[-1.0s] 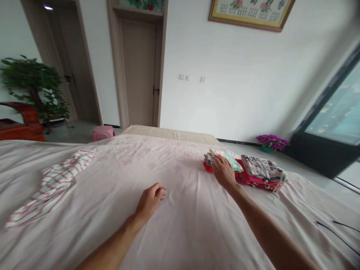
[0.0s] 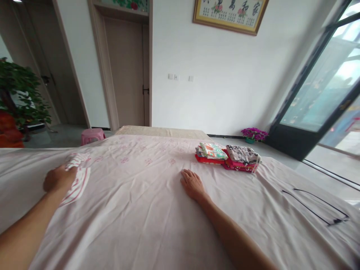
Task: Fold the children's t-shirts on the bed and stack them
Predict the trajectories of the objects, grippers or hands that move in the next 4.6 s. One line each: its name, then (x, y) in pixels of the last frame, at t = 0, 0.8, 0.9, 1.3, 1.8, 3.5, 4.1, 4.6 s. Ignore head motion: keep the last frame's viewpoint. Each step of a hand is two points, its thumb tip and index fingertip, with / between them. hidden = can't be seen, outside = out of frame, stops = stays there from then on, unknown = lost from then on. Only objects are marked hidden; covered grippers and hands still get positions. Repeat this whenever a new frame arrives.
red-and-white striped child's shirt: (76, 178) (162, 180) (162, 180) (162, 181) (162, 181) (158, 170) (153, 176) (157, 176)
left hand: (105, 166)/(104, 163) (149, 187)/(152, 184) (150, 189)/(154, 185) (150, 190)/(151, 190) (147, 185)/(148, 185) (125, 174)/(127, 171) (118, 173)/(121, 172) (144, 166)/(142, 167)

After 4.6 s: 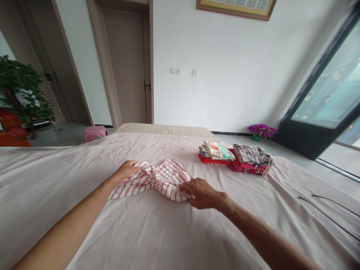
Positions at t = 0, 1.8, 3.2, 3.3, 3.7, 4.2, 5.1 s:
red-and-white striped child's shirt: (156, 180) (148, 182) (146, 185) (145, 186) (146, 185) (145, 185) (151, 185)
left hand: (141, 168)/(140, 169) (88, 204)/(93, 208) (119, 185)/(119, 175) (122, 195)/(122, 181) (108, 204)/(111, 191) (105, 230)/(114, 230) (136, 183)/(135, 172)
right hand: (193, 199)/(185, 195) (205, 192)/(197, 195) (167, 169)/(171, 160) (163, 177)/(165, 166) (176, 178)/(179, 168) (177, 178)/(178, 169) (177, 177)/(176, 172)

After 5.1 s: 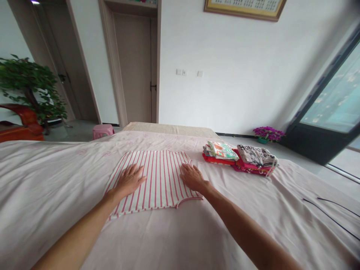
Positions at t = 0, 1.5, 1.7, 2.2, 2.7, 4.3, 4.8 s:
red-and-white striped child's shirt: (157, 180) (154, 179) (155, 181) (154, 180) (153, 171) stops
left hand: (144, 177)/(142, 168) (150, 191)/(151, 177) (131, 199)/(136, 184) (110, 214)/(116, 213) (127, 173)/(123, 178) (130, 181)/(133, 170) (128, 154)/(130, 150)
right hand: (181, 174)/(180, 170) (164, 187)/(165, 174) (188, 181)/(187, 171) (198, 196)/(198, 198) (187, 167)/(189, 172) (178, 176)/(176, 166) (187, 152)/(184, 149)

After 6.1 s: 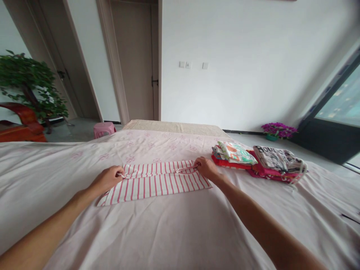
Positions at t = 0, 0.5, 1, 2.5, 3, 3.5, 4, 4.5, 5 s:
red-and-white striped child's shirt: (157, 181) (158, 180) (161, 179) (175, 176) (187, 177) (192, 177) (185, 173) (183, 176) (178, 178)
left hand: (120, 177)/(123, 176) (148, 163)/(155, 161) (140, 171)/(138, 163) (163, 155)/(159, 154) (194, 162)/(190, 161) (196, 164)/(196, 161) (183, 186)/(180, 171) (169, 175)/(164, 171) (169, 176)/(167, 175)
right hand: (200, 166)/(195, 166) (178, 162)/(173, 157) (185, 170)/(186, 161) (210, 172)/(205, 169) (211, 173)/(205, 170) (215, 168)/(209, 163) (195, 178)/(194, 166) (200, 173)/(199, 162) (187, 185)/(184, 172)

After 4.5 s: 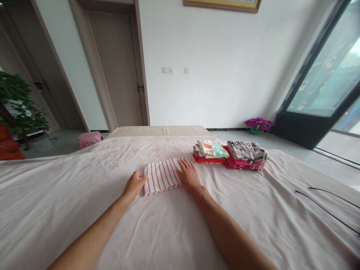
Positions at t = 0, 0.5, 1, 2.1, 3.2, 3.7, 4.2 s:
red-and-white striped child's shirt: (163, 175) (157, 178) (157, 176) (165, 178) (211, 142) (208, 144) (208, 147)
left hand: (149, 176)/(146, 173) (148, 177)/(147, 177) (156, 168)/(155, 165) (166, 169)/(162, 171) (146, 180)/(144, 172) (146, 181)/(147, 176) (145, 180)/(147, 176)
right hand: (178, 170)/(178, 161) (165, 183)/(163, 172) (160, 185)/(156, 179) (171, 176)/(171, 163) (214, 143)/(217, 143) (217, 141)/(214, 141) (207, 150)/(205, 145)

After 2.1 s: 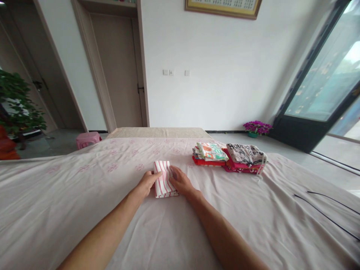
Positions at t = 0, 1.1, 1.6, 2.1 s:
red-and-white striped child's shirt: (164, 180) (211, 145) (207, 147) (207, 149)
left hand: (165, 171)/(161, 174) (145, 182)/(143, 174) (145, 183)/(146, 178) (143, 183)/(146, 178)
right hand: (170, 178)/(170, 166) (213, 146)/(216, 146) (217, 143)/(214, 144) (207, 153)/(205, 147)

